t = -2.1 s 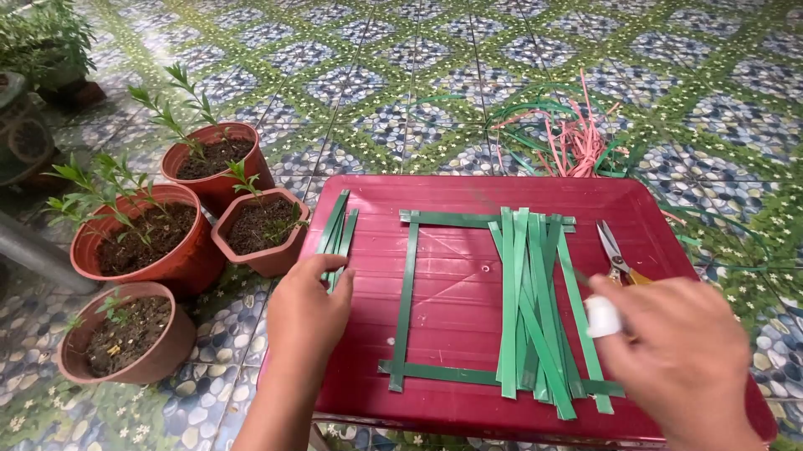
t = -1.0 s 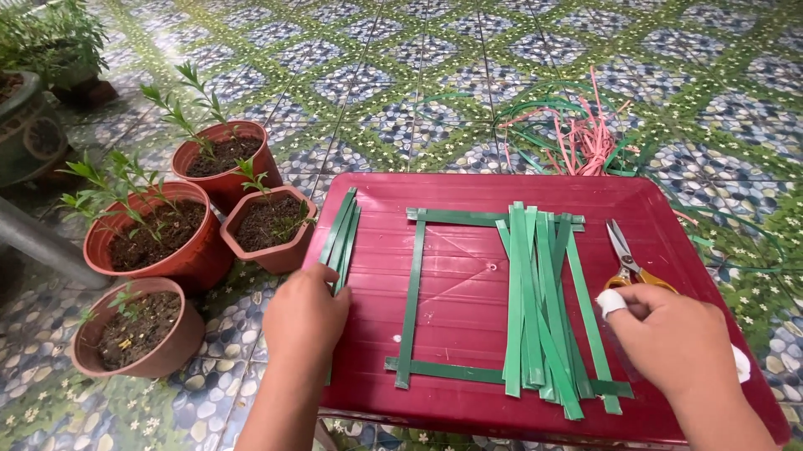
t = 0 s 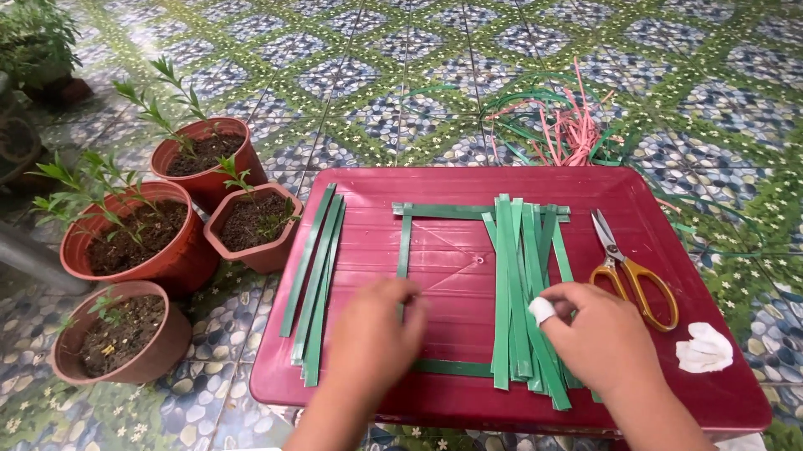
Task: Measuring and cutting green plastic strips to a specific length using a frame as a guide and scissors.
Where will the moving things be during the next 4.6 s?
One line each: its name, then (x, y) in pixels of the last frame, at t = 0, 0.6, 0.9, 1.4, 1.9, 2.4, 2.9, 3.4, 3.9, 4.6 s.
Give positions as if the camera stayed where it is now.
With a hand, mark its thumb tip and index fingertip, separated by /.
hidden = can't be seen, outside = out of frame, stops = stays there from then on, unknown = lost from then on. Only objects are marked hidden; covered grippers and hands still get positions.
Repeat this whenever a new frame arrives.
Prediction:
light green plastic strip: (522, 291) (520, 294) (520, 294) (526, 294) (502, 263) (465, 258) (446, 245) (444, 239) (446, 237) (468, 235)
clear plastic protractor: (620, 339) (620, 339) (620, 339) (620, 339) (620, 339) (620, 339) (620, 339) (601, 332) (607, 330) (478, 317)
yellow-handled scissors: (621, 268) (621, 268) (621, 268) (621, 268) (621, 268) (617, 264) (631, 253) stops
left hand: (421, 304)/(419, 296) (446, 325)/(446, 322) (446, 326)/(447, 325) (454, 335)/(454, 330) (473, 325)/(472, 315) (465, 322)/(465, 316) (449, 314)/(448, 297) (448, 315)/(445, 293) (449, 316)/(446, 293) (465, 325)/(474, 300)
right hand: (543, 312)/(539, 303) (527, 323)/(533, 303) (527, 319)/(539, 299) (531, 320)/(541, 301) (531, 332)/(513, 310) (623, 293)/(638, 285) (615, 291)/(628, 286) (604, 324)/(627, 305) (606, 316)/(615, 310) (481, 334)/(478, 307)

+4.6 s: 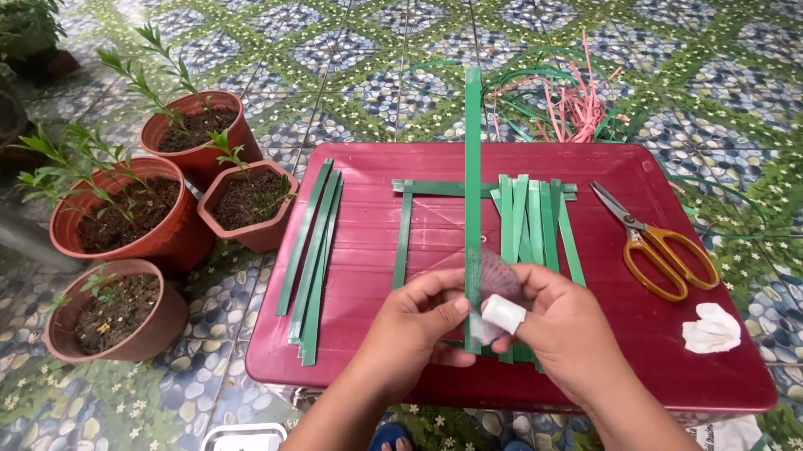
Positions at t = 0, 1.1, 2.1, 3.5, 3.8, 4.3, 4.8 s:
light green plastic strip: (473, 210) (473, 203) (449, 214) (420, 217) (478, 241) (501, 253) (505, 255)
clear plastic protractor: (491, 291) (490, 293) (460, 313) (452, 322) (508, 276) (519, 274) (518, 268)
left hand: (468, 303)/(477, 278) (467, 305)/(475, 278) (445, 287)/(452, 279) (423, 281)/(445, 272) (453, 305)/(462, 313) (469, 319)/(462, 344) (472, 320)/(473, 339)
right hand: (484, 312)/(482, 285) (483, 320)/(474, 290) (465, 326)/(456, 325) (462, 331)/(455, 325) (509, 288)/(506, 274) (502, 283)/(500, 273) (505, 282)/(502, 274)

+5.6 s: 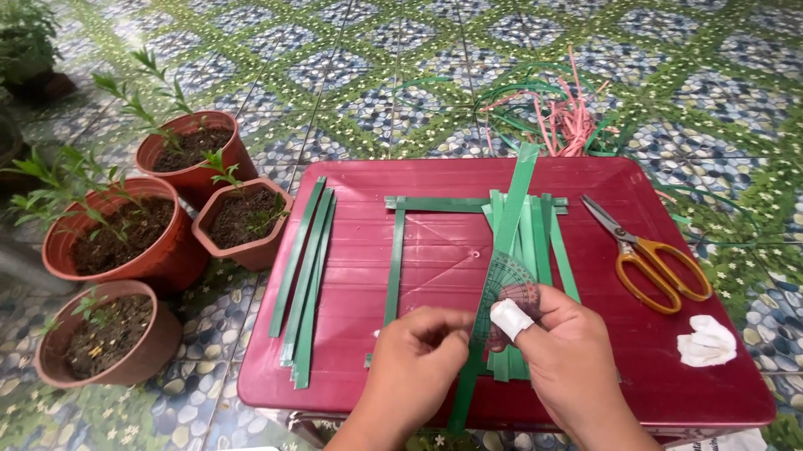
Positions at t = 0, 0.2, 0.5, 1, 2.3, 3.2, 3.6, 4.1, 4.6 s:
light green plastic strip: (492, 284) (464, 310) (443, 329) (437, 334) (471, 352) (523, 323) (446, 234) (463, 232) (468, 223)
clear plastic protractor: (507, 296) (483, 319) (463, 335) (460, 342) (505, 292) (574, 263) (491, 315) (480, 323) (480, 324)
left hand: (462, 336)/(478, 322) (445, 311)/(465, 302) (431, 301)/(444, 292) (427, 310)/(450, 305) (464, 348)/(465, 371) (506, 393)/(463, 398) (450, 307)/(455, 299) (453, 320)/(466, 306) (456, 319)/(469, 302)
right hand: (496, 308)/(493, 307) (470, 332)/(464, 330) (452, 349)/(441, 343) (449, 354)/(441, 352) (497, 303)/(492, 303) (560, 271)/(562, 257) (480, 332)/(473, 316) (470, 340)/(460, 322) (466, 340)/(455, 316)

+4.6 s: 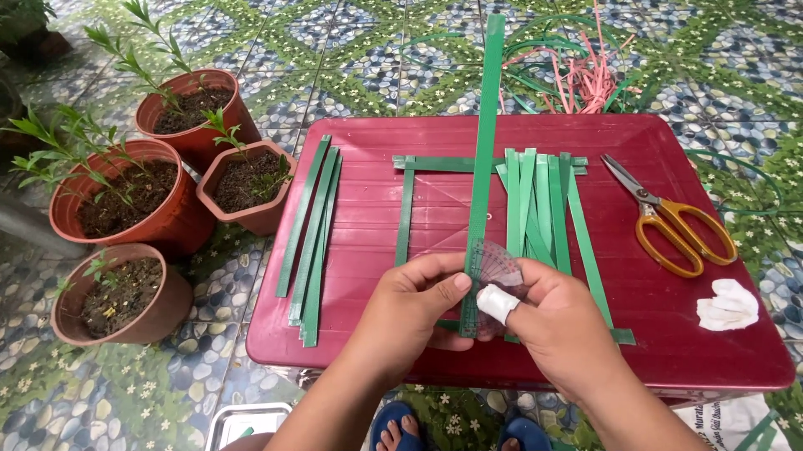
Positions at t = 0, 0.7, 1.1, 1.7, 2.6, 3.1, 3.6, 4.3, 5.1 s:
light green plastic strip: (483, 178) (491, 174) (487, 174) (485, 178) (456, 191) (447, 197) (429, 202) (513, 229) (510, 238)
clear plastic protractor: (492, 283) (492, 282) (494, 282) (493, 287) (483, 298) (478, 303) (504, 278) (528, 250) (526, 252)
left hand: (467, 277)/(481, 261) (467, 282)/(479, 264) (471, 284)/(480, 265) (469, 284)/(478, 266) (454, 267)/(463, 261) (445, 271)/(455, 265) (429, 264)/(448, 254) (478, 302)/(479, 330) (478, 306)/(491, 321)
right hand: (477, 299)/(466, 275) (478, 297)/(467, 271) (478, 298)/(467, 274) (476, 300)/(468, 283) (470, 308)/(459, 299) (465, 315)/(453, 303) (493, 291)/(489, 285) (511, 264)/(515, 251) (508, 266)/(517, 252)

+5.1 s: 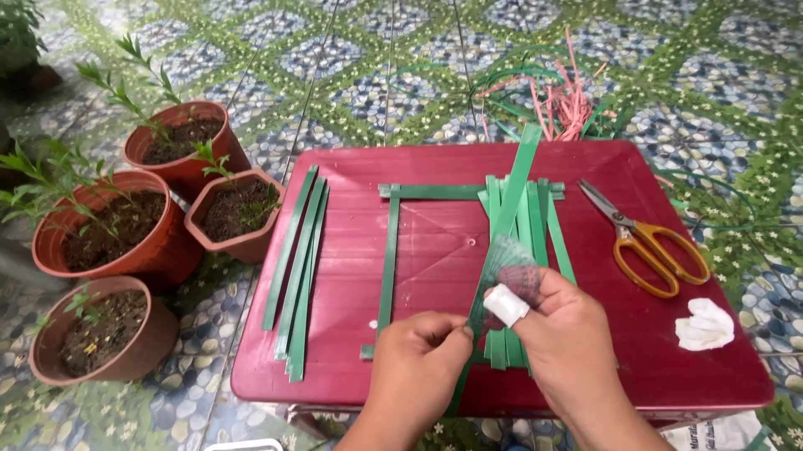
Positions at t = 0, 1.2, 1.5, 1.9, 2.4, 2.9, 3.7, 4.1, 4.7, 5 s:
light green plastic strip: (492, 266) (454, 307) (435, 319) (424, 319) (448, 345) (461, 345) (462, 347) (455, 339) (491, 350) (512, 359)
clear plastic protractor: (508, 278) (475, 312) (457, 328) (455, 318) (500, 272) (496, 273) (497, 273) (567, 244) hidden hidden
left hand: (463, 334)/(476, 348) (442, 302)/(460, 294) (424, 294)/(438, 287) (409, 296)/(424, 291) (445, 322)/(436, 349) (459, 329)/(482, 344) (461, 329)/(493, 332) (454, 316)/(476, 323) (492, 340)/(512, 345) (513, 360)/(529, 359)
right hand: (491, 292)/(499, 279) (452, 329)/(448, 309) (440, 348)/(429, 323) (458, 339)/(455, 315) (499, 287)/(515, 280) (486, 294)/(496, 284) (486, 294)/(494, 283) (557, 263)/(572, 240) (539, 281)/(541, 233) (548, 282)/(555, 237)

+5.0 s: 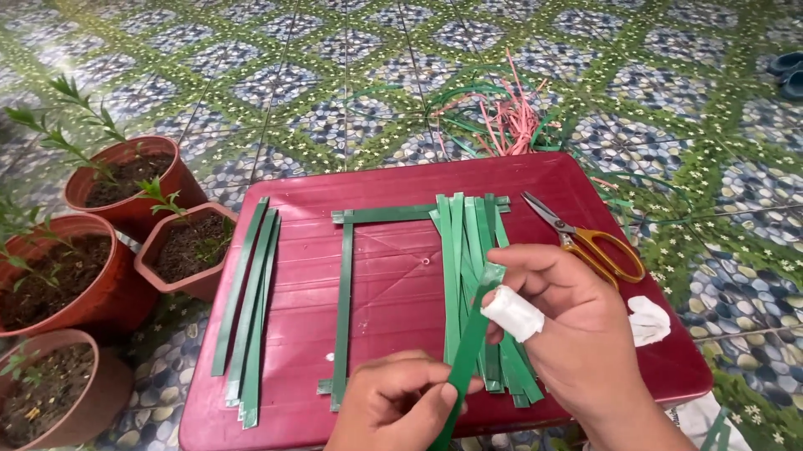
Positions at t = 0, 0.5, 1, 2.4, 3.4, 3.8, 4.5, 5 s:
light green plastic strip: (458, 382) (450, 375) (427, 339) (282, 299) stops
dark green plastic strip: (253, 308) (253, 308) (253, 308) (263, 289) (378, 247) (379, 256) (487, 282) (411, 263)
left hand: (459, 383)/(476, 378) (451, 372)/(472, 363) (390, 323)/(403, 309) (258, 315)/(249, 307) (376, 312)/(404, 302) (369, 322)/(401, 301) (400, 340)/(422, 338) (390, 331)/(397, 313)
right hand: (485, 300)/(489, 255) (477, 310)/(480, 261) (441, 370)/(429, 364) (489, 297)/(481, 285) (548, 283)/(546, 280) (534, 285)/(541, 277) (456, 313)/(443, 308) (472, 341)/(438, 309)

